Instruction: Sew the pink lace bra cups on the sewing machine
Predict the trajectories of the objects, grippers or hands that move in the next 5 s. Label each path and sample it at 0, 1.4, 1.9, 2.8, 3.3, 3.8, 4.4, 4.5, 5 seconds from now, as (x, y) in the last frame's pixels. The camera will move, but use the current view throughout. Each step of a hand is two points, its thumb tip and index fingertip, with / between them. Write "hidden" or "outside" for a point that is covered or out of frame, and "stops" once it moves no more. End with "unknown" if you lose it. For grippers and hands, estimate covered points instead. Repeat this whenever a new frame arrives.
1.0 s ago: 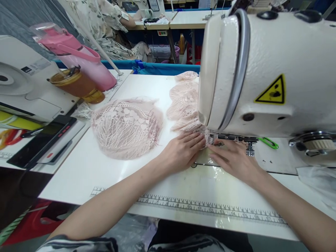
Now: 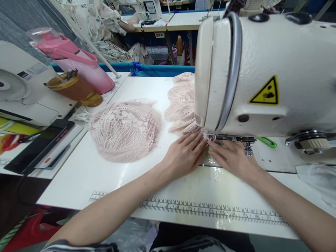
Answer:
pink lace bra cup: (187, 127) (198, 130) stops
pink lace bra cup: (124, 131) (119, 134) (122, 133) (200, 170) (194, 164) (197, 151) stops
left hand: (205, 152)/(207, 142) (157, 129)/(151, 110) (153, 143)/(157, 142) (208, 192)/(219, 180) (204, 166)/(211, 151) (207, 157)/(213, 143) (207, 155)/(211, 142) stops
right hand: (214, 153)/(207, 144) (223, 144)/(218, 143) unknown

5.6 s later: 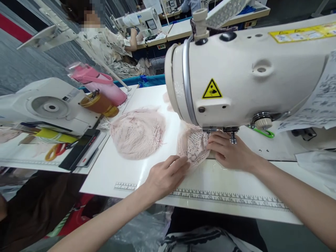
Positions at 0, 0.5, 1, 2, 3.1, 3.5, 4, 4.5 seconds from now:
pink lace bra cup: (193, 146) (196, 143) (192, 140) (193, 139) (193, 140) (193, 141) (192, 139) (190, 137)
left hand: (187, 171)/(191, 164) (201, 146)/(198, 149) (199, 146)/(204, 145) (195, 149)/(206, 139) (201, 151)/(205, 138) (202, 150)/(206, 137) (201, 149)/(207, 138) (193, 146)/(202, 140)

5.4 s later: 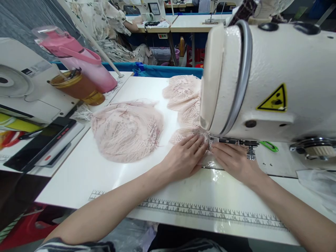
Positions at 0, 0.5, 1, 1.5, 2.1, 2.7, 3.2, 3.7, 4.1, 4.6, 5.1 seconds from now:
left hand: (204, 160)/(207, 145) (206, 159)/(210, 145) (206, 157)/(210, 143) (204, 153)/(205, 151) (204, 161)/(198, 162) (203, 163)/(193, 168) (204, 166)/(197, 169) (203, 170)/(212, 148) (199, 168)/(212, 147) (201, 166)/(212, 146) (205, 164)/(213, 147)

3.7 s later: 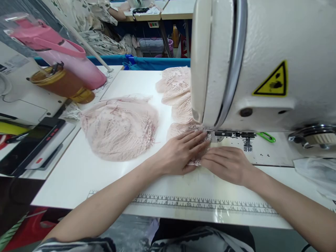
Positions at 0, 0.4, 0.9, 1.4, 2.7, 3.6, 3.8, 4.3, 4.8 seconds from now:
pink lace bra cup: (189, 139) (189, 139) (189, 139) (190, 139) (188, 134) (186, 131) (186, 131) stops
left hand: (200, 164)/(209, 142) (197, 163)/(209, 141) (199, 161)/(209, 140) (202, 158)/(210, 140) (201, 150)/(201, 148) (201, 150)/(206, 141) (201, 152)/(207, 140) (202, 150)/(208, 139) (201, 149)/(207, 137)
right hand: (207, 161)/(204, 163) (205, 163)/(202, 164) (207, 159)/(204, 162) (215, 153)/(212, 158) (212, 154)/(203, 155) (217, 145)/(211, 146) (216, 142)/(213, 144) (216, 139)/(212, 139) (213, 148)/(208, 142)

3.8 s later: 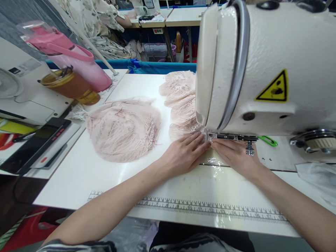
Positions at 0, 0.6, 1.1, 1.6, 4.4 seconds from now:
pink lace bra cup: (123, 130) (123, 130) (123, 130) (123, 130) (124, 158)
left hand: (202, 154)/(209, 143) (203, 153)/(209, 142) (203, 151)/(208, 140) (202, 151)/(207, 140) (106, 130)/(112, 139)
right hand: (218, 144)/(214, 147) (217, 142)/(214, 142) (215, 151)/(210, 144) (216, 152)/(208, 145) unknown

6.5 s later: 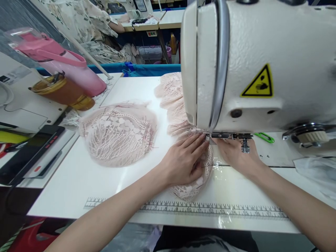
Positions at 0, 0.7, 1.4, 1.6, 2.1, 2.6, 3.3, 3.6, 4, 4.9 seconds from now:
pink lace bra cup: (191, 166) (192, 166) (195, 160) (198, 156) (189, 151) (187, 152) (191, 151) (193, 150) (189, 150) (188, 148)
left hand: (201, 163)/(209, 142) (207, 168)/(210, 163) (204, 180)/(203, 169) (202, 162)/(204, 166) (200, 162)/(200, 165) (197, 166)/(202, 160) (203, 164)/(206, 158) (204, 162)/(209, 157) (203, 163)/(203, 159) (194, 155)/(201, 149)
right hand: (218, 142)/(212, 140) (222, 148)/(212, 151) (226, 158)/(221, 162) (224, 160)/(216, 162) (216, 164)/(208, 164) (214, 161)/(206, 163) (217, 156)/(210, 155) (218, 154)/(211, 152) (215, 160)/(208, 157) (212, 155)/(204, 156)

